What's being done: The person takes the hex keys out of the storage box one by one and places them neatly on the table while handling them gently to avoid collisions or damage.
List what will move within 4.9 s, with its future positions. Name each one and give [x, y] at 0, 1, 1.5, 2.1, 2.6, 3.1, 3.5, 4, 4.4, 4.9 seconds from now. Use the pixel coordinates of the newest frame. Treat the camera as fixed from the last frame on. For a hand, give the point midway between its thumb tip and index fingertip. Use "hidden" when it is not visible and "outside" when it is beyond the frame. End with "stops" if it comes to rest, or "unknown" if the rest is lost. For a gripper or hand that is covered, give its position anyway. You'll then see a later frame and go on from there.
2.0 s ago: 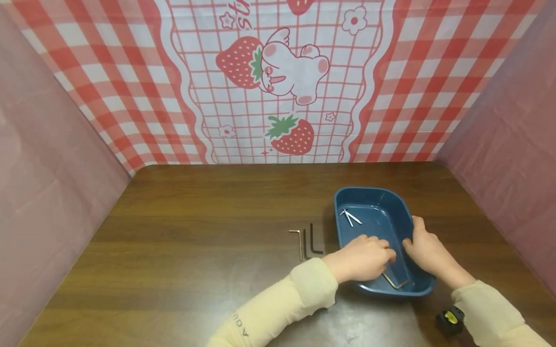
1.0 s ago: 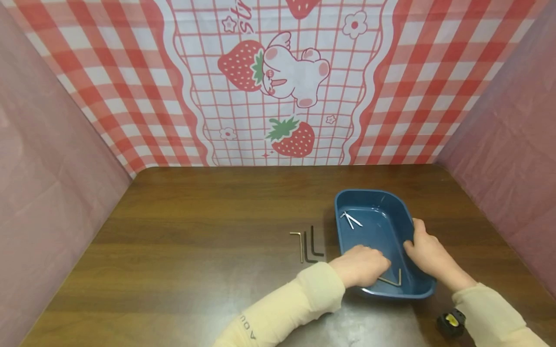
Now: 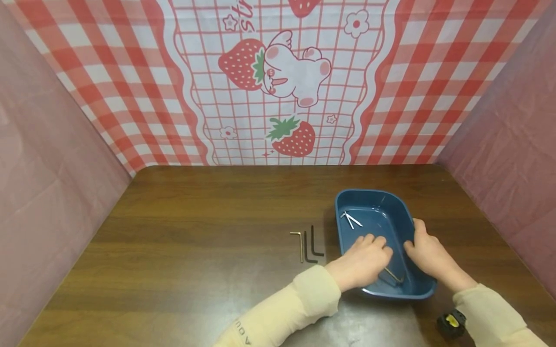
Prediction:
large brass-toned hex key: [392, 275] [384, 248] [342, 226] [298, 228] [284, 231] [280, 245] [282, 249] stops
left hand: [384, 263] [377, 237] [335, 216] [293, 220] [279, 225] [283, 233] [287, 234] [293, 229] stops

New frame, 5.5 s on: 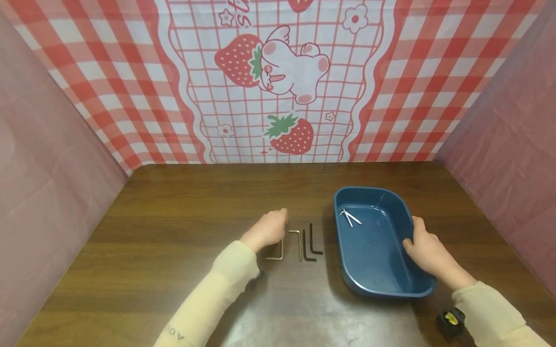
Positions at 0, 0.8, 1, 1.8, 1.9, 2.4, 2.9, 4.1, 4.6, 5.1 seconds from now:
left hand: [289, 224] [324, 208] [342, 207] [365, 222] [364, 223] [364, 222] [364, 227] [372, 220] [373, 219] [375, 215]

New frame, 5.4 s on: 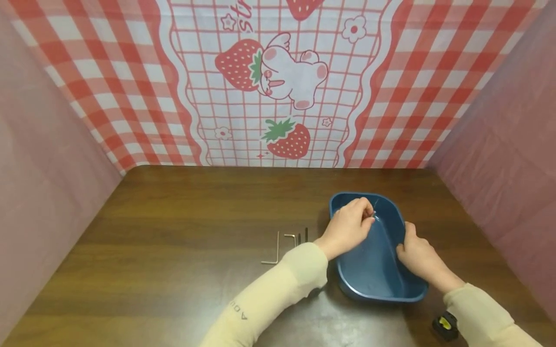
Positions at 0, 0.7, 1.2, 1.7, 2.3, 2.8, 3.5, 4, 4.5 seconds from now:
small silver hex key: [374, 214] [327, 219] [290, 220] [275, 239] [271, 245] stops
left hand: [375, 217] [335, 206] [297, 208] [282, 226] [278, 232] [277, 231] [289, 214] [344, 213] [361, 228]

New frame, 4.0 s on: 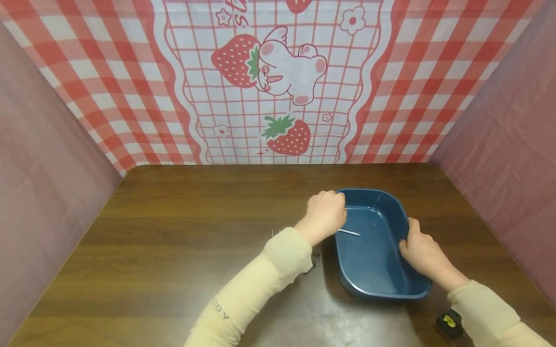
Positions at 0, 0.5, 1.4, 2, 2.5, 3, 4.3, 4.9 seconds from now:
small silver hex key: [349, 232] hidden hidden hidden hidden hidden [292, 208] [268, 233]
left hand: [345, 209] [363, 224] [362, 234] [362, 238] [363, 235] [369, 226] [296, 203] [272, 225]

